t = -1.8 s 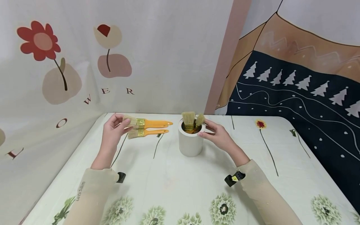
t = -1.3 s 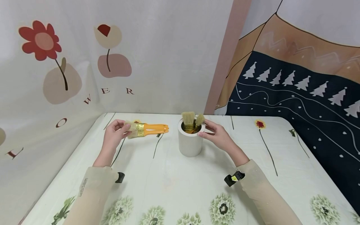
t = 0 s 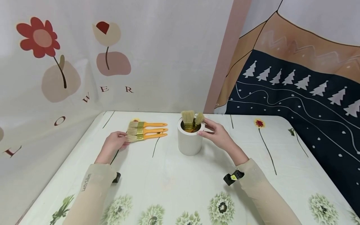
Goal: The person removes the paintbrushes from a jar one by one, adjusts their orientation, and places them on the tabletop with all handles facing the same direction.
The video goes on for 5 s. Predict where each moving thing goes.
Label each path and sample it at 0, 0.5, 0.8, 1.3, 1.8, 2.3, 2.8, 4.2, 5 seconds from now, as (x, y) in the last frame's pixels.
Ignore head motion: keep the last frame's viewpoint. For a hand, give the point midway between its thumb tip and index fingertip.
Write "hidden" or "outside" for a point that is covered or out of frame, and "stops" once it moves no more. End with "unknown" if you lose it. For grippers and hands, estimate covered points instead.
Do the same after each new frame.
left hand: (121, 137) (119, 133) (121, 129) (129, 123) (139, 118) (151, 115) (166, 112) (182, 117) (180, 120)

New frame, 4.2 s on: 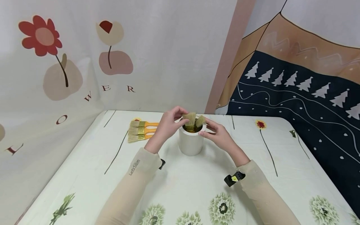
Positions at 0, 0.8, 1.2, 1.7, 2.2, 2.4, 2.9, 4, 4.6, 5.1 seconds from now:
orange-handled paintbrush: (190, 126) (189, 126) (189, 126) (187, 124) (177, 117) (173, 114) (160, 114) (142, 128) (145, 138) (147, 142)
left hand: (184, 117) (182, 120) (181, 117) (173, 111) (156, 105) (149, 105) (132, 108) (116, 125) (121, 138) (120, 147)

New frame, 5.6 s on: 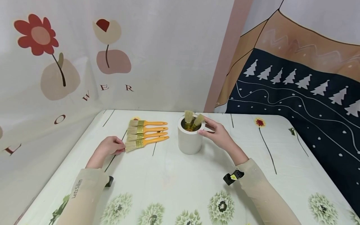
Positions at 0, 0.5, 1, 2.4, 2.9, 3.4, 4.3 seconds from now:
left hand: (118, 147) (116, 141) (121, 132) (149, 109) (160, 108) (174, 110) (184, 115)

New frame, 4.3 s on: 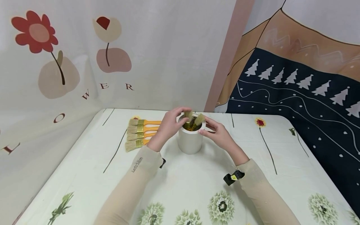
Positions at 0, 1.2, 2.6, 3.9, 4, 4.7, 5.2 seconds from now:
orange-handled paintbrush: (188, 122) (184, 123) (143, 140) (145, 148) stops
left hand: (185, 115) (169, 111) (117, 138) (115, 149) (115, 148) (122, 135) (134, 126)

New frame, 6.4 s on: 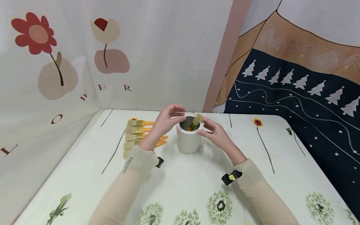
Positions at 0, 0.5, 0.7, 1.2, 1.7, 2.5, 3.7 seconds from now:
orange-handled paintbrush: (193, 125) (193, 125) (193, 125) (198, 123) (194, 122) (166, 116) (146, 153)
left hand: (180, 113) (193, 116) (194, 119) (194, 124) (192, 119) (149, 105) (125, 153)

